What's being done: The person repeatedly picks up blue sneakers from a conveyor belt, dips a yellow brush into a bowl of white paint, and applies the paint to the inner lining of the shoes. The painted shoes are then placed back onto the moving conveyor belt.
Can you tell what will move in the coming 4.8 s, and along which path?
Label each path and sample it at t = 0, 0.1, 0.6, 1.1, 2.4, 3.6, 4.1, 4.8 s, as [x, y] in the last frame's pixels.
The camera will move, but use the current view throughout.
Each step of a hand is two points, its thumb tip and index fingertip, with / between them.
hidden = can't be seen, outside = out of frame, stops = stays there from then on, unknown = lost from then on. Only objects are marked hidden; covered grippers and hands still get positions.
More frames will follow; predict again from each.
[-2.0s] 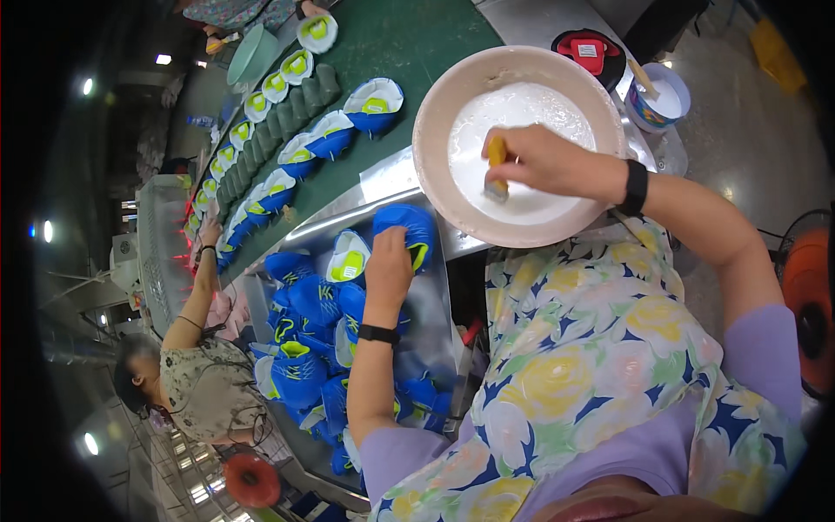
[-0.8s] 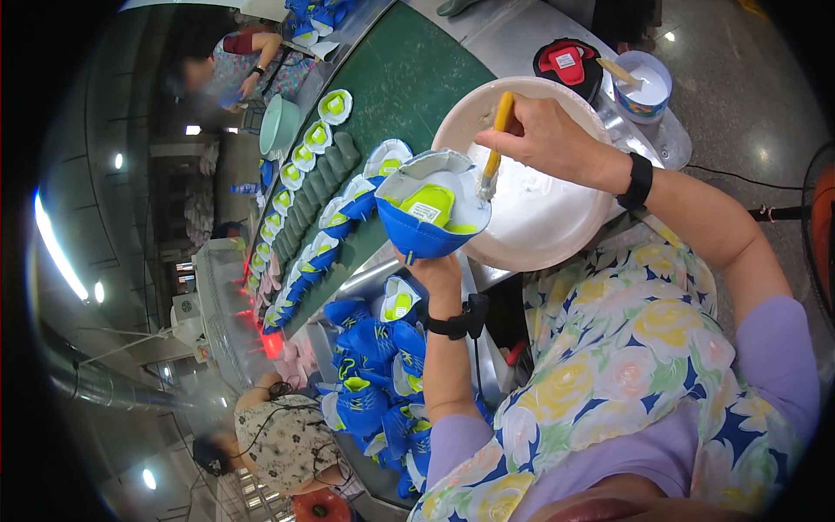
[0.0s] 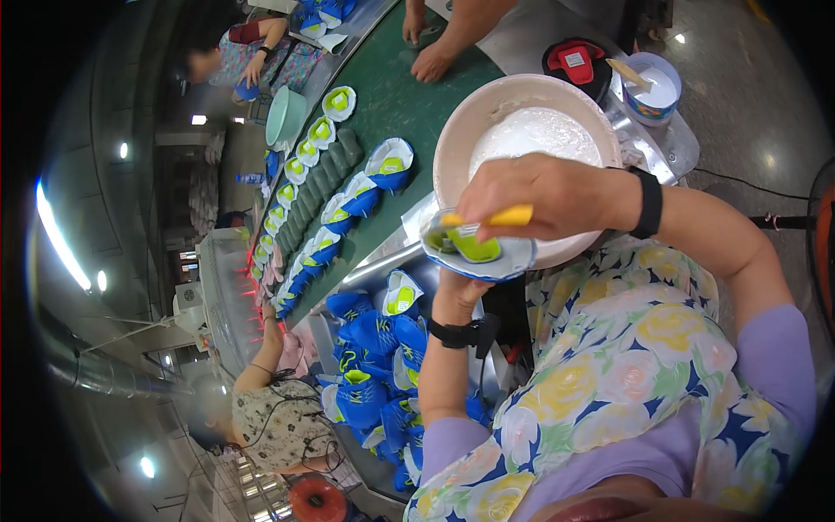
yellow-handled brush: [493, 218] [477, 228] [507, 172] [509, 160] [541, 165] [487, 127] [512, 158] [493, 178]
blue sneaker upper: [478, 248] [478, 249] [479, 241] [436, 205] [414, 146] stops
blue sneaker upper: [402, 296] [402, 296] [402, 296] [402, 296] [430, 264] [461, 212] [445, 197] [494, 232]
left hand: [446, 223]/[483, 213] [456, 225]/[492, 219] [437, 229]/[451, 204] [408, 209]/[406, 193] [414, 277]/[413, 263] [431, 221]/[422, 198] [433, 221]/[406, 206] [465, 212]/[499, 204]
right hand: [492, 236]/[479, 216] [482, 243]/[472, 226] [502, 180]/[508, 162] [515, 175]/[512, 157] [541, 171]/[542, 158] [485, 144]/[483, 122] [503, 145]/[521, 151] [499, 200]/[492, 179]

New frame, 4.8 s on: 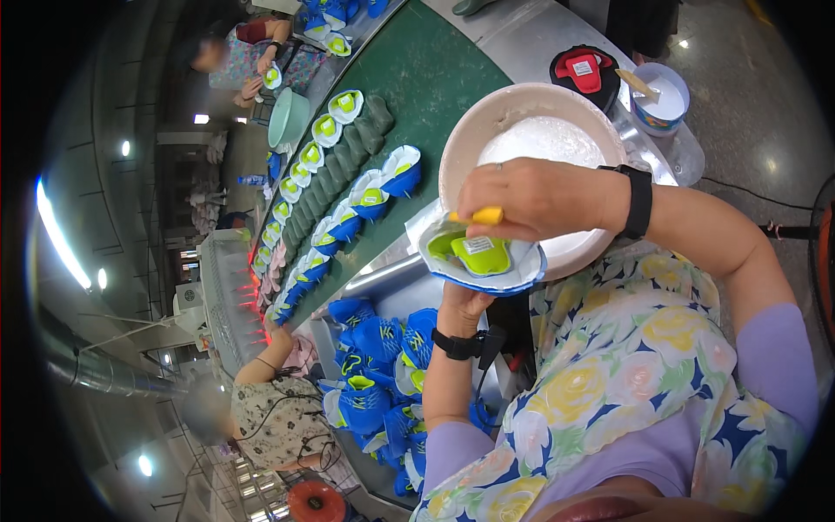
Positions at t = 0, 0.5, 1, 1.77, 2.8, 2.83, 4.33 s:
yellow-handled brush: [475, 217] [488, 173] [550, 180] [567, 182] [536, 176] [531, 187] [523, 147]
blue sneaker upper: [483, 257] [478, 238] [399, 173] [412, 158] stops
blue sneaker upper: [377, 338] [377, 338] [377, 338] [352, 319] [458, 269] [457, 270] [458, 190]
left hand: [455, 236]/[489, 226] [435, 232]/[448, 212] [405, 197]/[401, 188] [376, 303]/[351, 309] [462, 293]/[453, 262] [463, 292]/[453, 260] [448, 221]/[415, 208]
right hand: [482, 239]/[475, 218] [497, 189]/[492, 167] [558, 188]/[556, 171] [578, 180]/[575, 173] [535, 182]/[537, 169] [528, 193]/[527, 179] [512, 135]/[526, 131]

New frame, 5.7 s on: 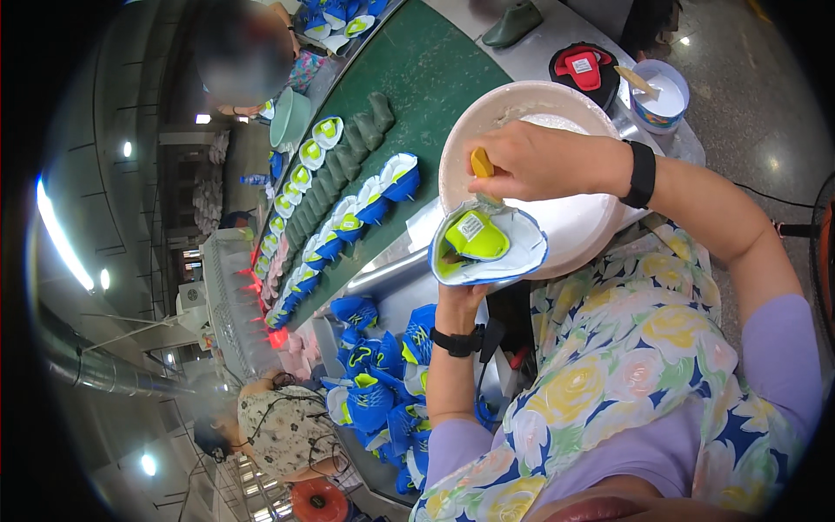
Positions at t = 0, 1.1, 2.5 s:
yellow-handled brush: [484, 176] [562, 177] [541, 162]
blue sneaker upper: [487, 243] [403, 152] [406, 163]
blue sneaker upper: [420, 334] [420, 334] [445, 327]
left hand: [445, 239]/[473, 221] [420, 175]/[405, 165] [415, 347]/[417, 332]
right hand: [478, 193]/[488, 175] [571, 177]/[571, 167] [543, 163]/[549, 153]

